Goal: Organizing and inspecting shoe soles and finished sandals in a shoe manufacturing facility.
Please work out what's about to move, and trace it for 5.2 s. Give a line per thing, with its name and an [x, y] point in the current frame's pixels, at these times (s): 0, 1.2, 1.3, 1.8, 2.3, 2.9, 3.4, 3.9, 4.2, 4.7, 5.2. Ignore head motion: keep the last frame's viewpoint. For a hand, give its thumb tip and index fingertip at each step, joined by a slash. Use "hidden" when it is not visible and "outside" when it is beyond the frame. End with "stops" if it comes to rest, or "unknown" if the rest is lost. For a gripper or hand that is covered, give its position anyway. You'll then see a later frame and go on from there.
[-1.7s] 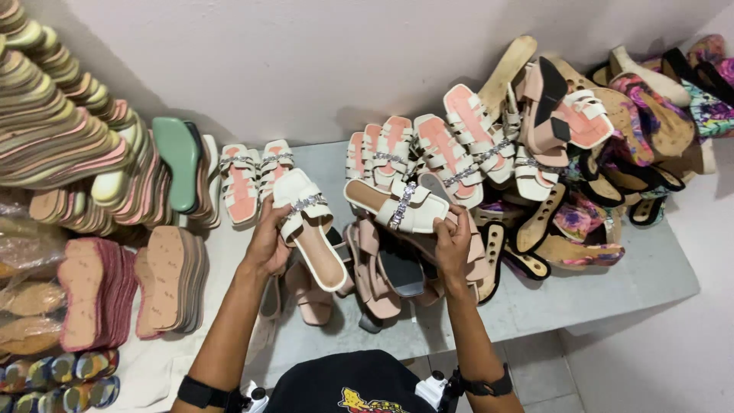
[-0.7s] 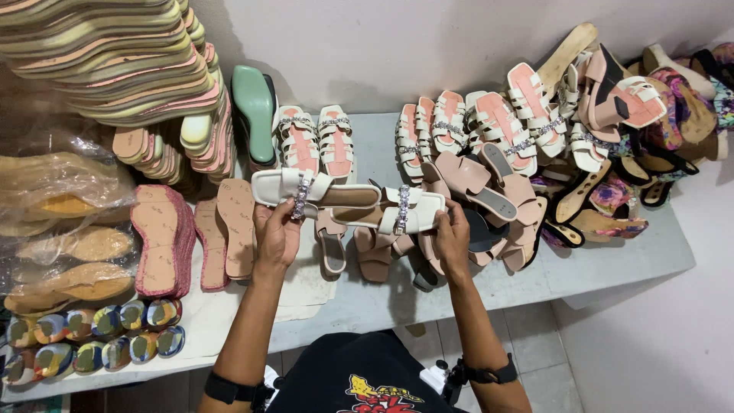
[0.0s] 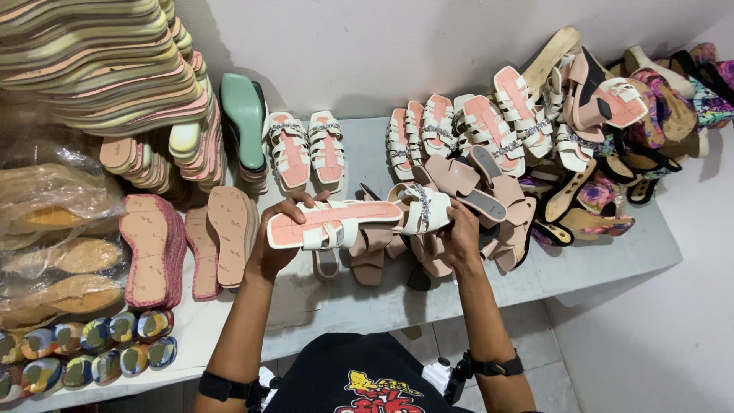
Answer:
white strappy sandal with chain trim: [333, 224] [332, 207] [327, 212] [329, 223] [336, 188] [329, 140] [327, 131] stops
white strappy sandal with chain trim: [415, 210] [377, 213] [371, 221] [354, 248] [349, 215] [332, 160] stops
left hand: [314, 230]/[303, 224] [290, 206]/[302, 179] [290, 194]/[307, 183] [311, 189]/[320, 187] [315, 176]/[322, 180] [331, 177]/[322, 160] [334, 180]/[314, 160] [343, 186]/[328, 169] [381, 200]/[368, 178] [469, 177]/[456, 155] [526, 111]/[518, 105]
right hand: [450, 208]/[440, 199] [413, 214]/[411, 206] [404, 225]/[404, 217] [384, 250]/[375, 230] [361, 215]/[357, 203] [340, 162]/[342, 157] [337, 156]/[350, 142] [354, 167]/[366, 146] [413, 189]/[428, 170] [534, 191]/[547, 183] [544, 174]/[547, 172]

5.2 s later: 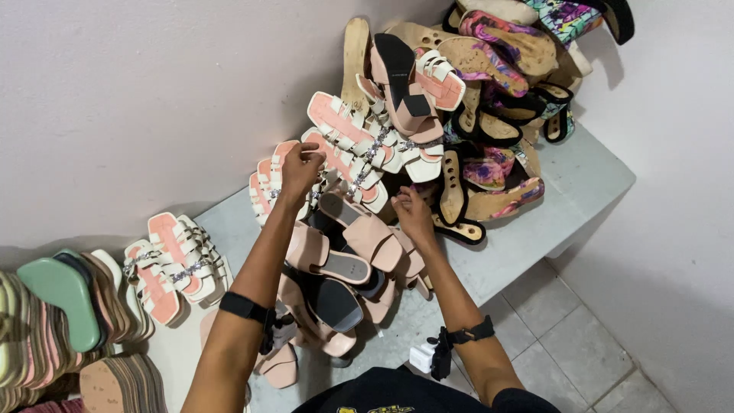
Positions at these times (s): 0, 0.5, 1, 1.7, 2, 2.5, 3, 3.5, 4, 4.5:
white strappy sandal with chain trim: [346, 127] [346, 126] [327, 152] [194, 287] [164, 380] [152, 383] [145, 388] [123, 397] [143, 342] [116, 266]
white strappy sandal with chain trim: [375, 148] [377, 149] [365, 183] [320, 260] [252, 330] [160, 412] outside outside [160, 373] [128, 289]
left hand: [323, 155]/[318, 147] [320, 119]/[311, 121] [289, 134]/[283, 138] [121, 294]/[152, 265] [99, 375]/[136, 354] outside/[110, 389] outside/[108, 390] [64, 408]/[98, 379] [93, 356]/[133, 339] [142, 339]/[145, 329]
right hand: [393, 198]/[403, 187] [396, 175]/[392, 178] [391, 209]/[387, 207] [364, 280]/[364, 249] [296, 346]/[292, 310] outside/[193, 409] outside outside [177, 398]/[179, 350] [140, 312]/[144, 274]

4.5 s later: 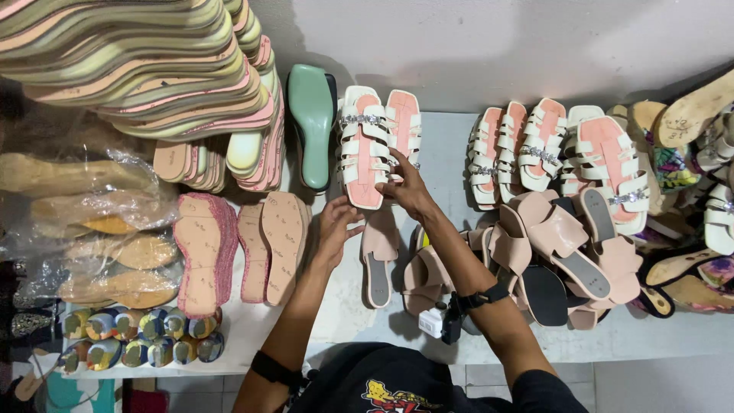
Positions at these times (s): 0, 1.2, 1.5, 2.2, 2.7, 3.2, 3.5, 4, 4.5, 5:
white strappy sandal with chain trim: [610, 168] [610, 168] [610, 168] [610, 168] [619, 173] [654, 186] [563, 116] [464, 229] [384, 226] [369, 261]
white strappy sandal with chain trim: [625, 198] [625, 198] [625, 198] [625, 198] [642, 202] [684, 232] [700, 239] [587, 241] [517, 262] [483, 280]
left hand: [354, 210]/[349, 199] [401, 245]/[394, 215] [470, 267]/[467, 240] [666, 207]/[661, 186] [664, 163]/[626, 141] [678, 140]/[658, 140] [611, 98]/[621, 93] [485, 210]/[507, 210] [374, 275]/[350, 244] [276, 293]/[335, 280]
right hand: [377, 187]/[390, 151] [436, 248]/[440, 216] [524, 275]/[538, 248] [705, 261]/[715, 247] [710, 238]/[712, 222] outside outside [681, 284]/[676, 265] [592, 304]/[580, 293] [579, 291]/[563, 292]

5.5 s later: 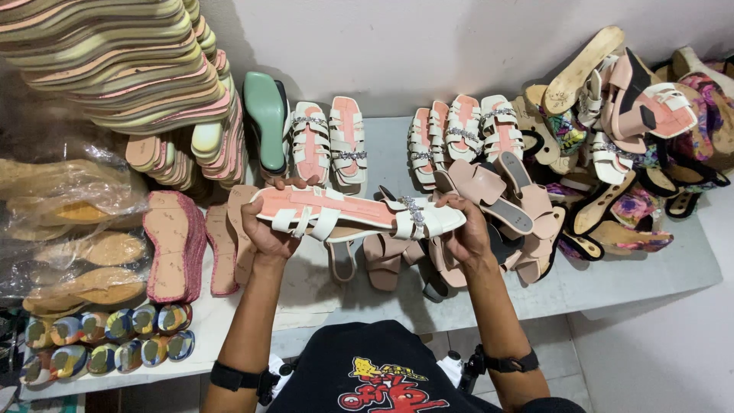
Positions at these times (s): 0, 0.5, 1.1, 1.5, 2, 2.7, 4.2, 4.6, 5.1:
white strappy sandal with chain trim: [322, 211] [329, 214] [327, 212] [315, 213] [334, 214] [336, 222] [312, 144] [309, 129] [313, 127]
white strappy sandal with chain trim: [409, 219] [399, 220] [416, 220] [422, 217] [390, 219] [386, 233] [317, 169] [313, 153] [315, 151]
left hand: [257, 199]/[283, 189] [277, 210]/[297, 193] [257, 205]/[280, 194] [241, 206]/[266, 194] [282, 203]/[299, 192] [293, 212]/[304, 193] [311, 192]/[303, 182] [309, 186]/[300, 177] [311, 194]/[300, 183]
right hand: [454, 202]/[443, 204] [439, 207]/[431, 199] [456, 210]/[446, 209] [463, 207]/[453, 205] [429, 215]/[423, 209] [406, 232]/[399, 215] [335, 186]/[339, 174] [324, 167]/[331, 156] [334, 176]/[341, 163]

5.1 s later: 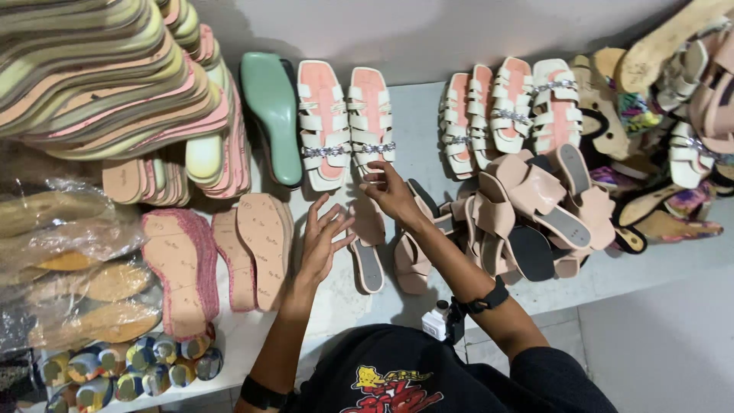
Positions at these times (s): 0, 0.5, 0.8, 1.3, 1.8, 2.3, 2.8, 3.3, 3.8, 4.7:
white strappy sandal with chain trim: [554, 88] [554, 88] [554, 88] [554, 88] [554, 88] [569, 84] [631, 117] [522, 113] [461, 230] [344, 197]
white strappy sandal with chain trim: [556, 118] [556, 118] [556, 118] [556, 118] [556, 118] [577, 117] [672, 154] [609, 181] [543, 198] [457, 226]
left hand: [339, 218]/[322, 196] [438, 241]/[434, 220] [541, 218]/[534, 201] [627, 154]/[616, 145] [615, 148]/[603, 144] [616, 153]/[605, 150] [633, 144]/[597, 145] [655, 114]/[649, 89] [490, 226]/[523, 208] [304, 235]/[297, 204]
right hand: [363, 187]/[370, 166] [511, 229]/[517, 205] [631, 218]/[639, 202] [656, 165]/[648, 156] [596, 151]/[592, 144] [629, 149]/[632, 137] outside [701, 219]/[696, 205] [614, 265]/[597, 227] [515, 273]/[515, 247]

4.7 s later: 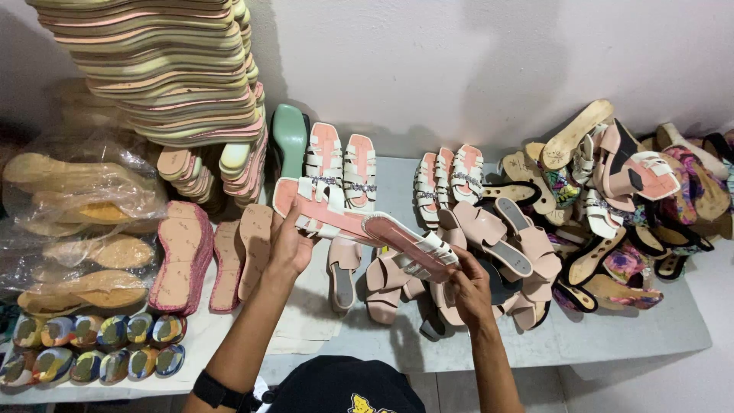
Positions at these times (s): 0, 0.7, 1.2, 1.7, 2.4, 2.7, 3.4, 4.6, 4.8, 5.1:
white strappy sandal with chain trim: [328, 213] [343, 222] [354, 232] [355, 238] [362, 228] [351, 244] [373, 191] [363, 169] stops
white strappy sandal with chain trim: [413, 244] [427, 234] [411, 235] [401, 250] [402, 247] [376, 274] [377, 211] [364, 186] stops
left hand: [296, 201]/[295, 187] [312, 214]/[316, 211] [332, 223]/[334, 216] [337, 228]/[338, 218] [358, 225]/[358, 214] [341, 226]/[345, 219] [364, 226]/[357, 217] [357, 207]/[354, 204] [361, 211]/[360, 207] [374, 227]/[375, 220]
right hand: [451, 268]/[449, 246] [461, 247]/[461, 236] [436, 249]/[435, 236] [458, 249]/[476, 216] [441, 236]/[423, 224] [407, 274]/[401, 264] [386, 226]/[391, 212] [379, 198]/[392, 191] [395, 207]/[410, 194] [425, 229]/[443, 215]

